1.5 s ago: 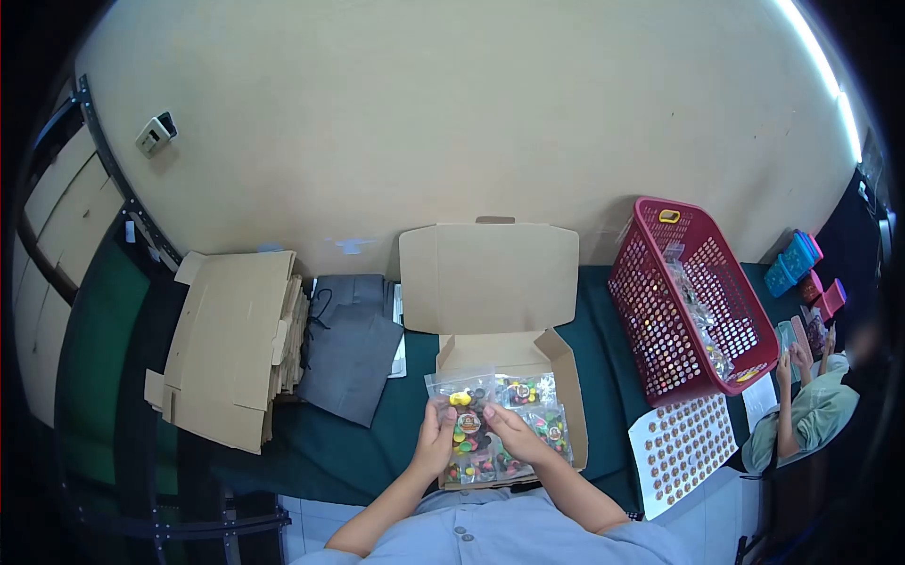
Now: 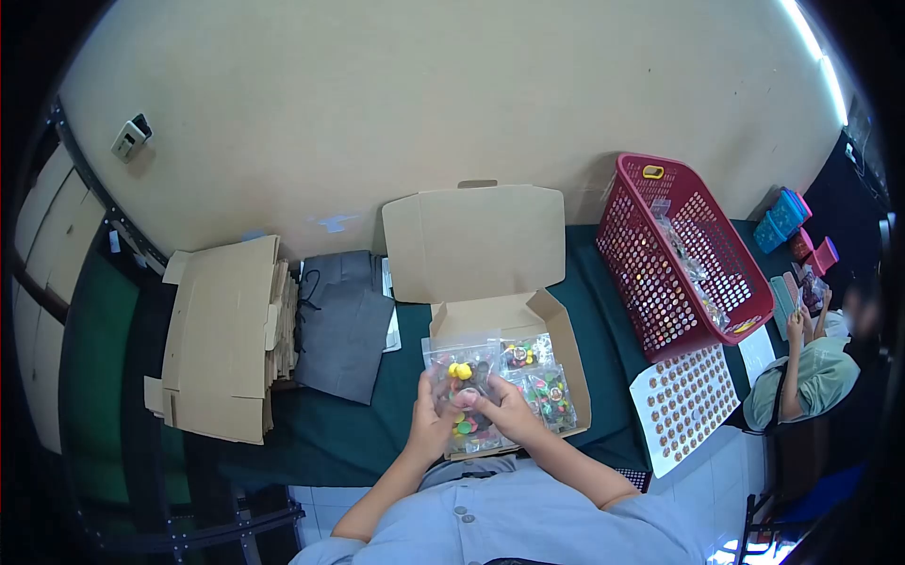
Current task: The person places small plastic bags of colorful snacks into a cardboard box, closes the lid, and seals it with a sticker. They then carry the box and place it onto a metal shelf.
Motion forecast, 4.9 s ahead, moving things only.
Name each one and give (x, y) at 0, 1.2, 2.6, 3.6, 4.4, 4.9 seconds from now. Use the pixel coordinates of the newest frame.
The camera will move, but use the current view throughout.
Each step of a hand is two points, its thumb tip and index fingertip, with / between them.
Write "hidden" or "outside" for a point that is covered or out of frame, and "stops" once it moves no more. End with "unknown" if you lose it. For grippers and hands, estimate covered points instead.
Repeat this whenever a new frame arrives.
clear plastic bag of colorful snacks: (465, 391) (473, 407) (471, 416) stops
left hand: (465, 395)/(444, 365) (474, 399)/(474, 382) (434, 346)/(422, 325) (440, 326)/(445, 330) (440, 326)/(436, 322) (411, 337)/(404, 330)
right hand: (474, 390)/(463, 379) (477, 387)/(481, 356) (558, 352)/(569, 332) (535, 290)/(529, 304) (544, 278)/(529, 290) (548, 303)/(548, 302)

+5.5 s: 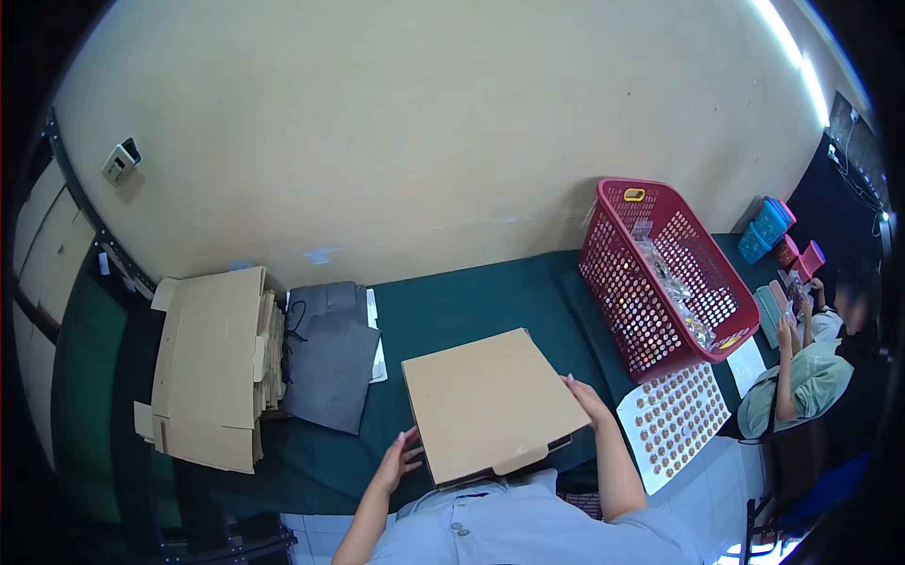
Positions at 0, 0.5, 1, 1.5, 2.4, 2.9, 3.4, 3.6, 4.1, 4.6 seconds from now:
brown cardboard box with hinged lid: (491, 407) (467, 384) (469, 385) (467, 379) (467, 380) (477, 383) stops
left hand: (407, 438)/(416, 430) (411, 418)/(399, 396) (400, 431)/(402, 422) (400, 429)/(401, 421) (412, 437)/(401, 422) (435, 459)/(417, 444) (464, 460)/(442, 447) (475, 459)/(452, 446) (510, 428)/(489, 398) (540, 439)/(533, 411)
right hand: (566, 381)/(557, 379) (524, 386)/(538, 367) (479, 451)/(473, 407) (478, 443)/(471, 415) (471, 444)/(468, 416) (599, 417)/(604, 408) (636, 428)/(636, 427) stops

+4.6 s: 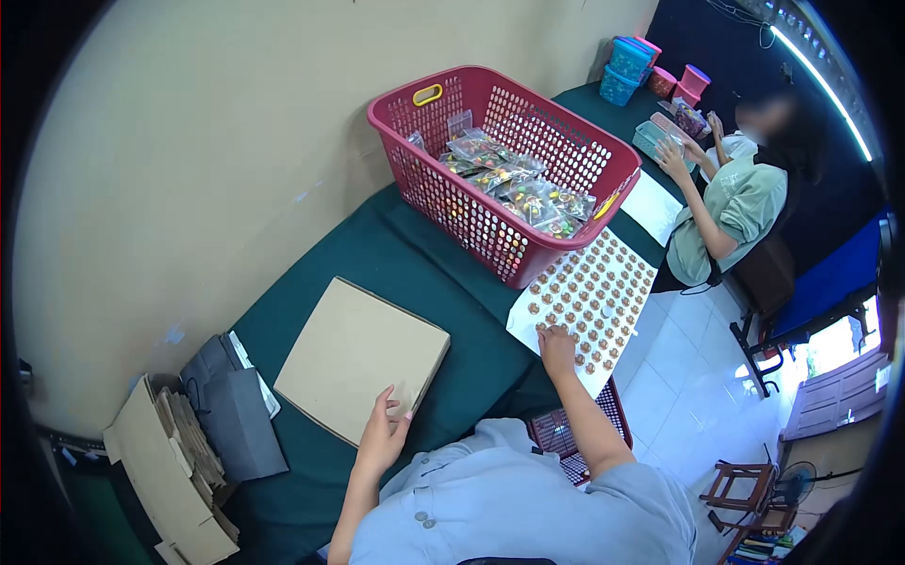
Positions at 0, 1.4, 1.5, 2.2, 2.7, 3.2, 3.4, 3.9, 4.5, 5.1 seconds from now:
left hand: (409, 417)/(390, 390) (413, 401)/(416, 398) (412, 401)/(416, 399) (411, 394)/(399, 378) stops
right hand: (541, 335)/(543, 333) (424, 397)/(425, 401) (424, 401)/(423, 405) (420, 397)/(425, 402) (422, 400)/(427, 404) (424, 400)/(429, 405) (425, 399)/(428, 402) (424, 400)/(428, 403) (418, 398)/(427, 403) (417, 389)/(422, 400)

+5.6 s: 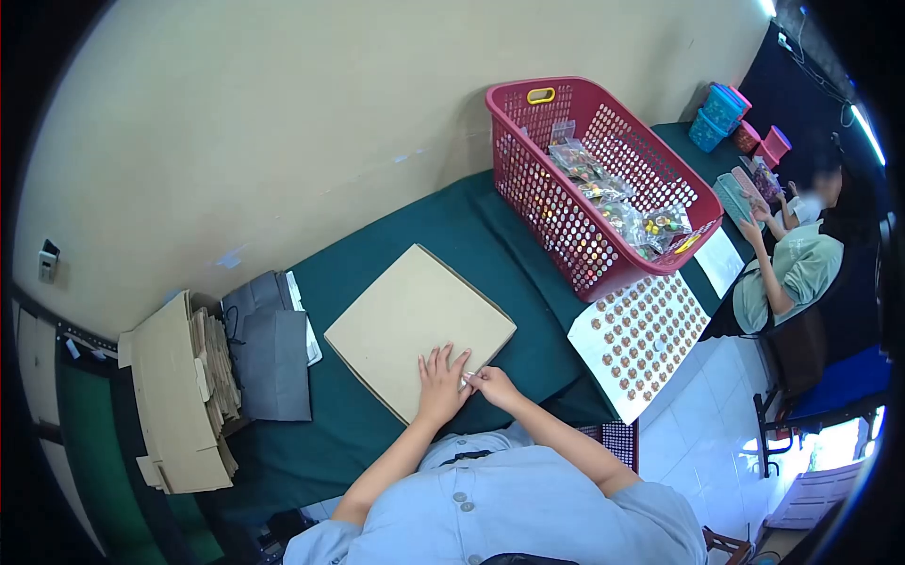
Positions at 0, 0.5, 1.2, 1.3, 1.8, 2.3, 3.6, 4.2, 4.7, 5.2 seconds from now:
brown cardboard box with hinged lid: (419, 335) (419, 335) (419, 335) (419, 335) (419, 335) (419, 335) (398, 346) (284, 410) outside outside
round orange and white sticker: (467, 379) (469, 379) (470, 380) (470, 380) (470, 378) (469, 374) (435, 400) (360, 477) outside outside
right hand: (464, 376)/(472, 385) (470, 380)/(480, 389) (470, 376)/(472, 399) (474, 377)/(475, 396) (467, 381)/(474, 401) (473, 367)/(481, 379) (479, 352)/(480, 340) (352, 399)/(331, 364) outside outside

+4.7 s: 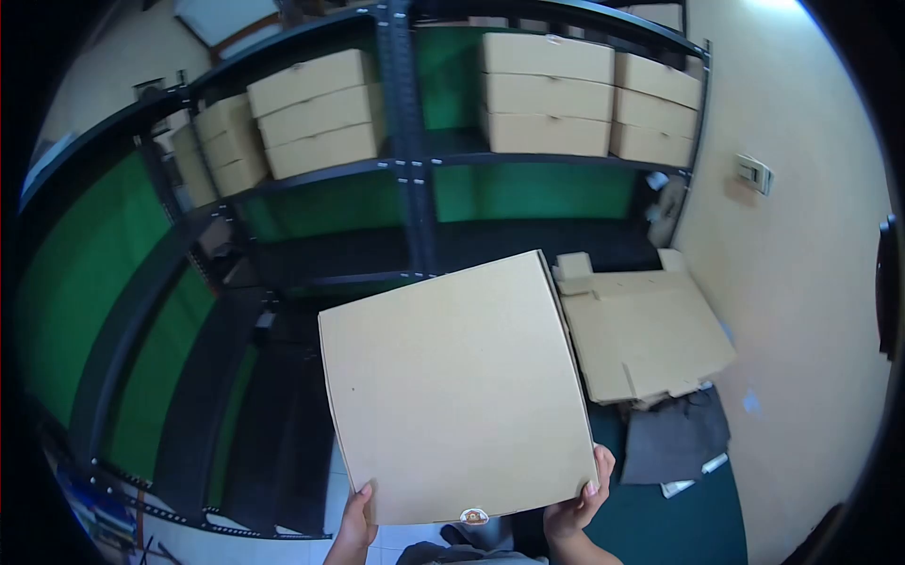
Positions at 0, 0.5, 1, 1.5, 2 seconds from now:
brown cardboard box with hinged lid: (455, 395) (318, 372) (203, 243) (160, 233) (163, 227)
round orange and white sticker: (474, 517) (349, 455) (238, 276) (190, 230) (182, 210)
left hand: (368, 488)/(367, 467) (275, 462)/(277, 445) (170, 353)/(163, 335) (162, 301)/(137, 297) (165, 268)/(137, 260)
right hand: (591, 490)/(593, 448) (420, 397)/(414, 367) (287, 222)/(296, 206) (209, 205)/(224, 181) (209, 192)/(214, 175)

